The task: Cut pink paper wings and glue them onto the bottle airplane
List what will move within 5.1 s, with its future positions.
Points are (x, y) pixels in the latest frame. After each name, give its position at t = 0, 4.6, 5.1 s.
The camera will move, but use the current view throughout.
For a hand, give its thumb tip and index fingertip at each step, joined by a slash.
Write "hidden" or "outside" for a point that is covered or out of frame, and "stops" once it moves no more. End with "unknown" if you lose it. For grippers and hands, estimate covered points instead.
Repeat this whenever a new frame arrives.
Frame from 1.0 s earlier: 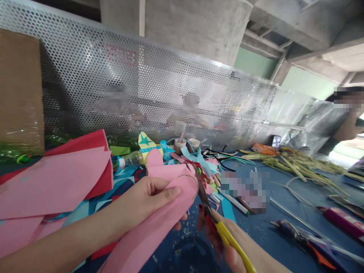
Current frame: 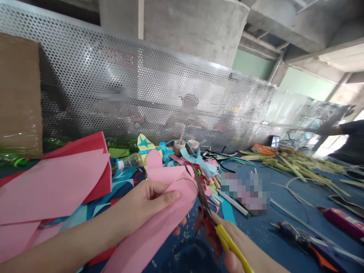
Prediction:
pink paper wing strip: (156, 228) (128, 213) (137, 190)
yellow and red scissors: (212, 220) hidden (209, 228)
left hand: (186, 192)/(184, 220) (184, 203)/(185, 204) (176, 192)/(176, 201)

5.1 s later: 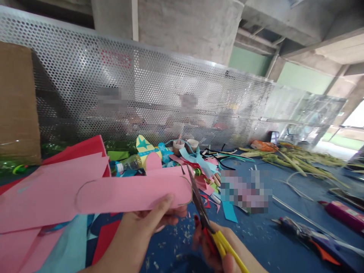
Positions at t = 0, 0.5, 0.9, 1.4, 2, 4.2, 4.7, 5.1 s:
pink paper wing strip: (135, 193) (142, 189) (140, 193) (142, 188) (145, 181) (151, 188) (156, 190) (157, 189)
left hand: (175, 193)/(175, 203) (173, 190)/(174, 198) (173, 192)/(173, 199) (171, 192)/(173, 195) (172, 186)/(176, 192) (173, 194)/(171, 191) (173, 192)/(175, 192) (173, 191)/(176, 191)
right hand: (227, 258)/(199, 256) (229, 255)/(201, 260) (229, 255)/(203, 257) (229, 256)/(202, 254) (224, 257)/(203, 255) (218, 263)/(207, 263) (216, 271)/(207, 266) unknown

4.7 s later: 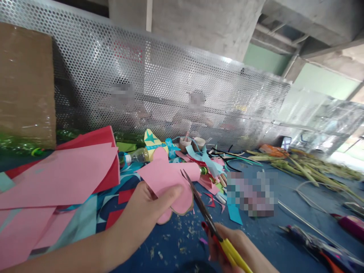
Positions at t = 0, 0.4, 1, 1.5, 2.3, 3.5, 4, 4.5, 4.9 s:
pink paper wing strip: (166, 182) (166, 181) (171, 180) (176, 188) (178, 209) (175, 222) (181, 226) (184, 230) (186, 231)
yellow and red scissors: (214, 231) (215, 224) (216, 218) (232, 242) (214, 220) hidden (213, 232) (213, 230) (213, 228)
left hand: (183, 185)/(184, 186) (183, 184)/(185, 185) (176, 174)/(185, 183) (192, 196)/(198, 208) (173, 166)/(176, 168) (194, 183)/(188, 201) (188, 188)/(180, 207) (192, 193)/(185, 214) (192, 195)/(180, 216)

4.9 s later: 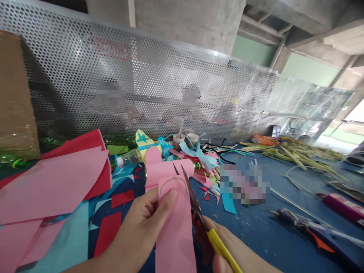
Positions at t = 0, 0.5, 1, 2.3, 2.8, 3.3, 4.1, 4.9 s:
pink paper wing strip: (176, 230) (178, 232) (181, 232) hidden (151, 228) (150, 224) hidden hidden
yellow and red scissors: (203, 224) (203, 224) (204, 224) (208, 223) (209, 219) (209, 216) (205, 220) (206, 219)
right hand: (214, 254)/(178, 231) (210, 254)/(186, 252) (215, 257)/(188, 250) (219, 251)/(207, 257) unknown

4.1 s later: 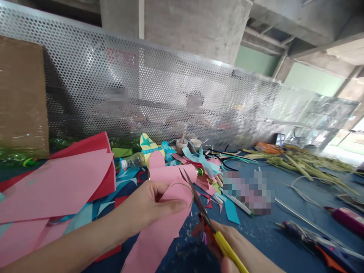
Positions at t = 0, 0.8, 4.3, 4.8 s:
yellow and red scissors: (210, 227) (210, 226) (209, 242) (209, 242)
right hand: (225, 266)/(197, 249) (224, 255)/(199, 253) outside/(189, 266) outside/(190, 268)

